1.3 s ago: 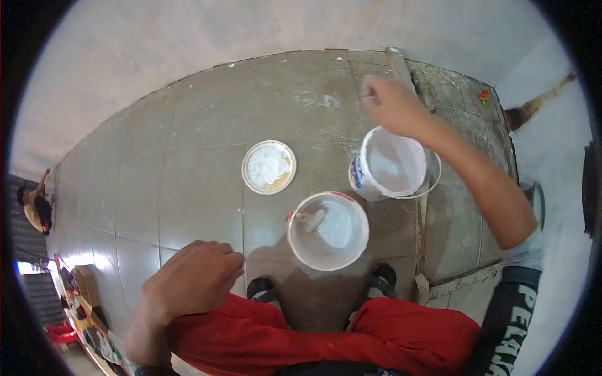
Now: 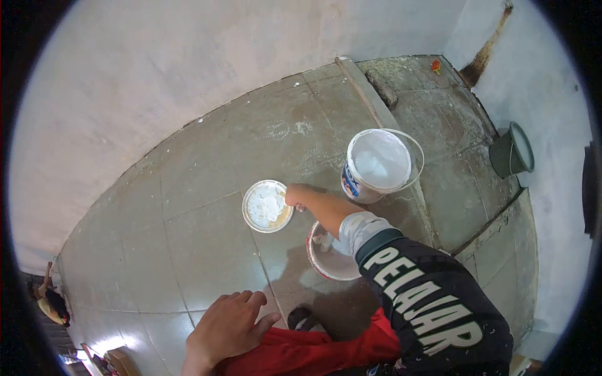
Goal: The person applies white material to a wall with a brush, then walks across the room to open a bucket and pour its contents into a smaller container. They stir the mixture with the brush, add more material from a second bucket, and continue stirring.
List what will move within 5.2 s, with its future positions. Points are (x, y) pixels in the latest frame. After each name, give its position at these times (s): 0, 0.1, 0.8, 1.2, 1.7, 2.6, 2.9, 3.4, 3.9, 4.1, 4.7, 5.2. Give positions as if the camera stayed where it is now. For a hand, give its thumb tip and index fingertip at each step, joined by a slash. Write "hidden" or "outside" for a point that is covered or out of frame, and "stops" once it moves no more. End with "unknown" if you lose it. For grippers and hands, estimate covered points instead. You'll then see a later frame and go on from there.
round white bucket lid: (268, 206) (267, 207) (259, 209) (317, 119) (419, 77) (419, 120) (404, 128) (383, 155) stops
small white pail with red markings: (333, 252) (333, 252) (333, 252) (333, 252) (333, 252) (333, 252) (333, 252) (333, 252) (333, 252) (333, 252) (388, 243) (383, 255)
left hand: (277, 314)/(260, 305) (279, 311)/(262, 303) (279, 308)/(262, 296) (289, 304)/(273, 288) (306, 287)/(288, 275) (307, 281)/(291, 268) (306, 281)/(287, 269) (300, 287)/(284, 272) (294, 292)/(279, 277) (292, 274)/(284, 267) (320, 260)/(321, 252) (316, 250)/(312, 254)
right hand: (292, 198)/(293, 202) (291, 199)/(293, 203) (282, 200)/(290, 204) (361, 129)/(359, 137) (444, 101)/(444, 103) (445, 132)/(450, 132) (433, 146)/(434, 139) (401, 184)/(394, 177) (393, 192)/(390, 183) (390, 209)/(393, 201) (446, 246)/(454, 246) (532, 271)/(537, 270)

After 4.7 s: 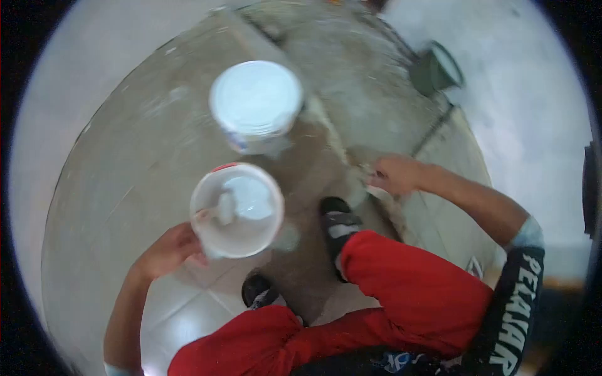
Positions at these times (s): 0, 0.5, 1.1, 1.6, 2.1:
small white pail with red markings: (237, 210) (237, 208) (237, 216) (353, 162) (400, 83)
left hand: (206, 242)/(211, 230) (205, 230)/(208, 234) (210, 238)/(210, 209) (347, 167)/(324, 151) (412, 86)/(402, 88)
right hand: (372, 180)/(383, 177) (495, 191)/(500, 189) (455, 118)/(456, 121) (452, 84)/(454, 88) (446, 60)/(448, 66)

